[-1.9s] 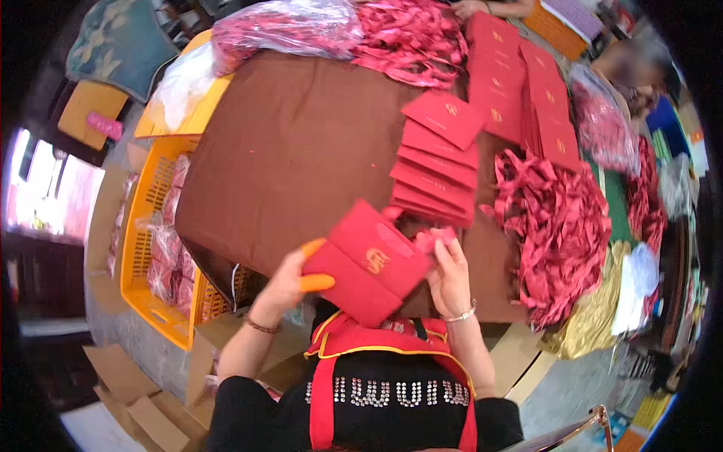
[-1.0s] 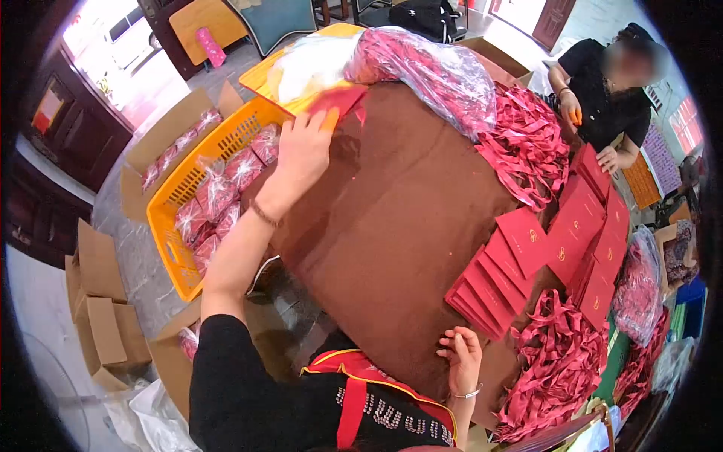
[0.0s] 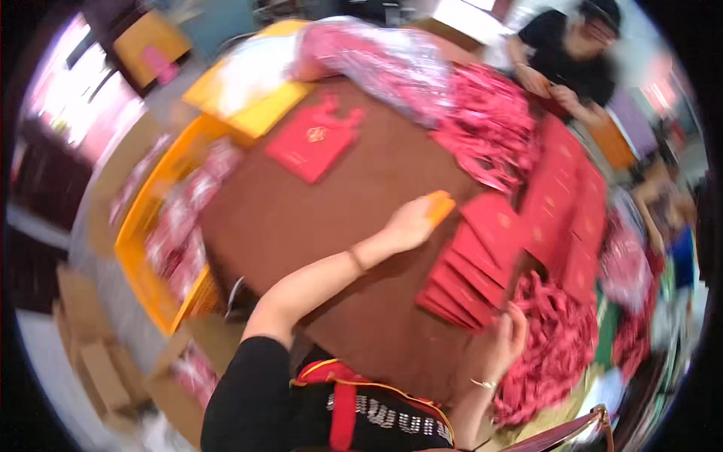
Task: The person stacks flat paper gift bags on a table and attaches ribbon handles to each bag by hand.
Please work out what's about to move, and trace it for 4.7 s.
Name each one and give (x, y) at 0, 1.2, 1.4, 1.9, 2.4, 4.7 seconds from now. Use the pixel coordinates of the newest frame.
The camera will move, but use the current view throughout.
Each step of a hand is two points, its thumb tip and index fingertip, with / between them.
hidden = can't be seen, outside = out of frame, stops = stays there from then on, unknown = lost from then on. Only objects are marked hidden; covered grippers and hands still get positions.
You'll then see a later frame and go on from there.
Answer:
stack of flat red paper bags: (474, 262) (471, 261) (476, 245) (479, 236) (481, 245) (476, 256)
left hand: (448, 207)/(449, 201) (447, 280)/(458, 246) (454, 254)/(464, 232) (450, 235)/(459, 215) (469, 239)/(476, 224) (469, 334)/(481, 268)
right hand: (503, 317)/(507, 312) (483, 303)/(511, 294) (489, 279)/(510, 269) (519, 265)/(530, 253) (515, 270)/(526, 254) (476, 351)/(473, 345)

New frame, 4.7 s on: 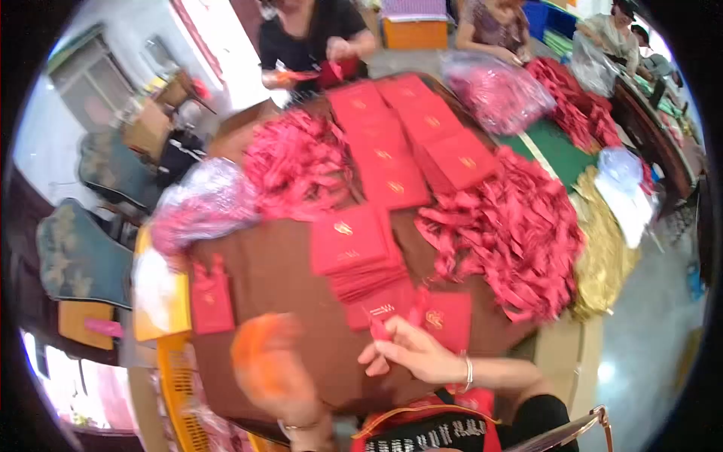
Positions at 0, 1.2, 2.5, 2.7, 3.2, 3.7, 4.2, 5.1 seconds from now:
red paper gift bag with gold logo: (441, 323) (426, 329) (396, 362) (396, 363) (397, 363) (398, 364) (400, 367) (397, 376)
red satin ribbon: (378, 330) (302, 354) (304, 371) (303, 373) (304, 371) (309, 368) (312, 364) (309, 360)
left hand: (259, 370)/(244, 325) (362, 340)/(362, 328) (360, 357)/(357, 349) (366, 360)/(364, 351) (365, 357)/(362, 348) (370, 351)/(368, 344) (372, 359)/(372, 350) (364, 352)/(363, 347)
right hand: (378, 342)/(375, 340) (422, 307)/(425, 289) (386, 356)/(384, 330) (384, 356)/(381, 335) (388, 334)/(383, 331) (387, 335)/(382, 332) (388, 345)/(381, 335) (386, 358)/(378, 350)

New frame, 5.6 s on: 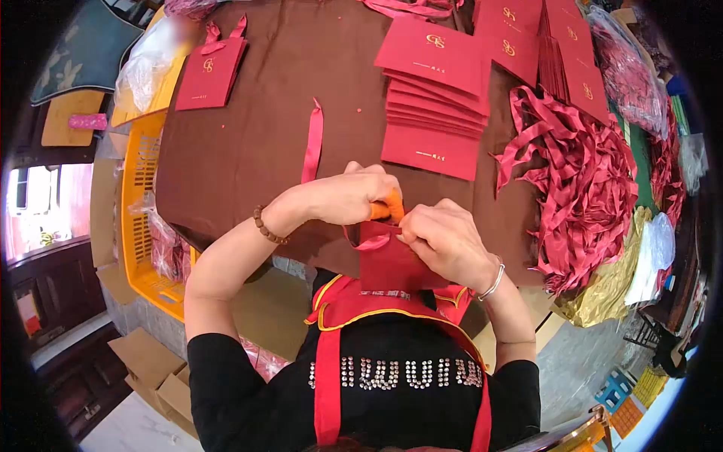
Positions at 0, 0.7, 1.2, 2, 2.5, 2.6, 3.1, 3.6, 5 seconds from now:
red paper gift bag with gold logo: (401, 258) (393, 255) (404, 240) (393, 256) (394, 261) (389, 270) (386, 281) stops
red satin ribbon: (310, 169) (348, 218) (350, 211) (367, 257) (370, 241) (382, 208) (325, 263) (332, 266) (332, 253)
left hand: (384, 217)/(390, 215) (395, 185)/(397, 182) (345, 138)/(324, 135) (333, 184)/(348, 176) (357, 233)/(360, 215) (388, 251)/(396, 236) (392, 260)/(397, 250) (399, 264)/(405, 255) (392, 267)/(404, 255)
right hand: (406, 238)/(416, 239) (400, 244)/(400, 243) (430, 230)/(442, 195) (431, 258)/(441, 243) (431, 249)/(430, 242) (425, 254)/(422, 248) (415, 273)/(411, 256) (416, 273)/(414, 254) (419, 269)/(412, 262)

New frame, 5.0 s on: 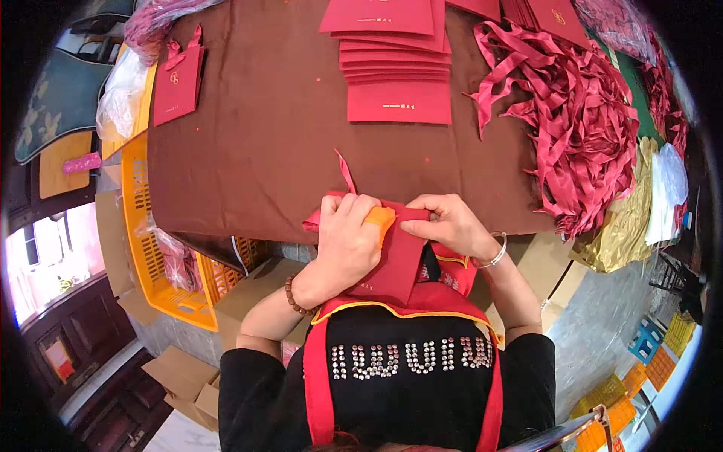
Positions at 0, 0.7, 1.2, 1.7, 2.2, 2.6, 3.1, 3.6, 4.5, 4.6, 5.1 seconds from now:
red paper gift bag with gold logo: (376, 245) (380, 240) (388, 250) (370, 261) (367, 259) (368, 260) (368, 262) (363, 258) (357, 251) (356, 251) (364, 241)
red satin ribbon: (312, 223) (321, 219) (390, 242) (344, 268) (340, 268) (342, 264) (340, 254) (350, 262) (356, 254) (350, 245) (361, 220)
left hand: (378, 228)/(387, 213) (392, 227)/(401, 207) (390, 212)/(391, 200) (377, 232)/(384, 229) (386, 234)/(385, 232) (392, 221)/(390, 223) (389, 222)/(386, 222) (376, 192)/(381, 185) (356, 147)/(360, 155) (352, 133)/(360, 139) (334, 141)/(336, 122)
right hand: (406, 225)/(399, 219) (414, 222)/(415, 209) (415, 232)/(413, 220) (402, 248)/(400, 236) (403, 243)/(402, 232) (407, 243)/(407, 234) (401, 237)/(401, 226) (400, 245)/(401, 234) (390, 249)/(393, 232) (390, 250)/(394, 231) (400, 244)/(405, 223)

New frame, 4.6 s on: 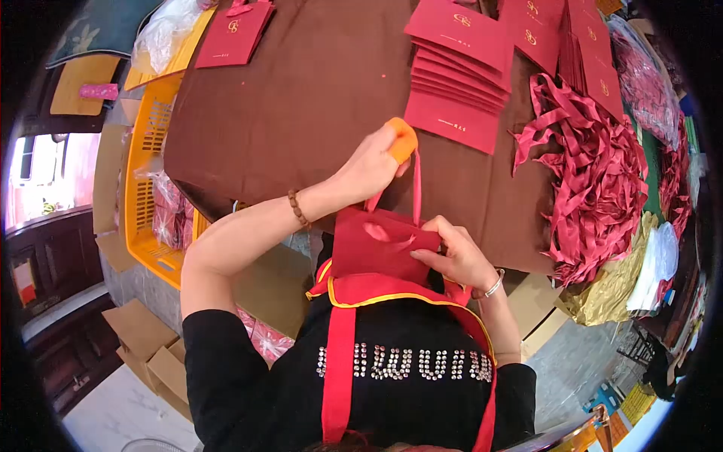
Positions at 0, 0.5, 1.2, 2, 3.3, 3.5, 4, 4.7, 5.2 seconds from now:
red paper gift bag with gold logo: (384, 247) (394, 240) (462, 203) (453, 209) (428, 205) (421, 212) (416, 235) (412, 241) (415, 245)
red satin ribbon: (387, 240) (403, 219) (468, 127) (437, 133) (422, 128) (422, 132) (412, 162) (411, 166) (409, 174)
red satin ribbon: hidden hidden hidden (540, 139) (283, 201) (314, 203) (323, 217) hidden hidden
left hand: (412, 135)/(415, 144) (402, 137)/(406, 120) (417, 163)/(411, 146) (438, 186)/(459, 165) (387, 169)/(394, 152) (392, 181)/(396, 171) (393, 203)/(395, 192) (396, 211)/(395, 206) (394, 218)/(397, 212)
right hand: (413, 255)/(422, 238) (423, 252)/(433, 233) (497, 189)/(493, 169) (522, 168)/(529, 150) (432, 175)/(434, 152) (427, 186)/(431, 163) (427, 202)/(428, 186) (423, 212)/(419, 195) (423, 221)/(419, 202)

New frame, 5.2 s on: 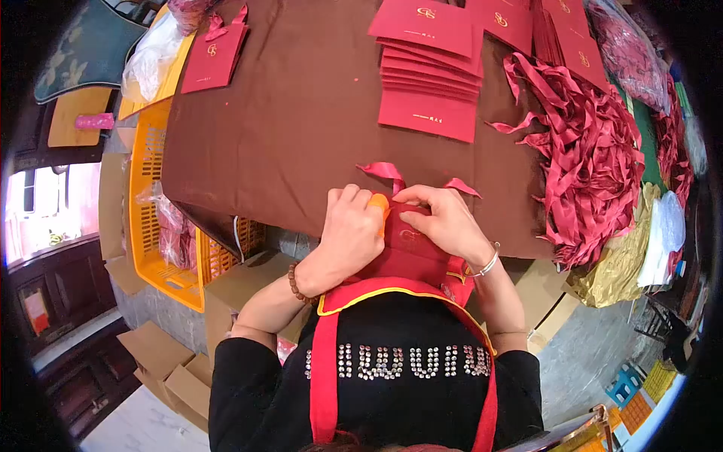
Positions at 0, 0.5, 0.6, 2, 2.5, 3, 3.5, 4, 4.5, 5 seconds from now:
red paper gift bag with gold logo: (403, 242) (399, 250) (399, 250) (391, 253) (413, 201) (414, 186) (414, 186) (398, 203) (397, 215) (396, 220)
red satin ribbon: (386, 172) (391, 190) (392, 192) (454, 210) (415, 136) (416, 115) (417, 121) (407, 137) (419, 148) (413, 155)
red satin ribbon: hidden (369, 243) (366, 247) (358, 257) (385, 189) (359, 188) (331, 165) (392, 163) (374, 176) (349, 190)
left hand: (378, 216)/(379, 210) (378, 220)/(381, 203) (381, 232)/(384, 210) (395, 213)/(396, 211) (365, 217)/(359, 163) (328, 202)/(334, 166) (249, 217)/(285, 150) (378, 160)/(392, 139) (406, 209)/(413, 194) (416, 203)/(422, 187)
right hand: (407, 216)/(402, 198) (408, 227)/(403, 211) (408, 229)/(402, 213) (400, 255)/(397, 242) (417, 171)/(413, 153) (416, 151)/(411, 135) (453, 177)/(465, 151) (438, 196)/(451, 168) (435, 210)/(447, 191) (433, 212)/(438, 194)

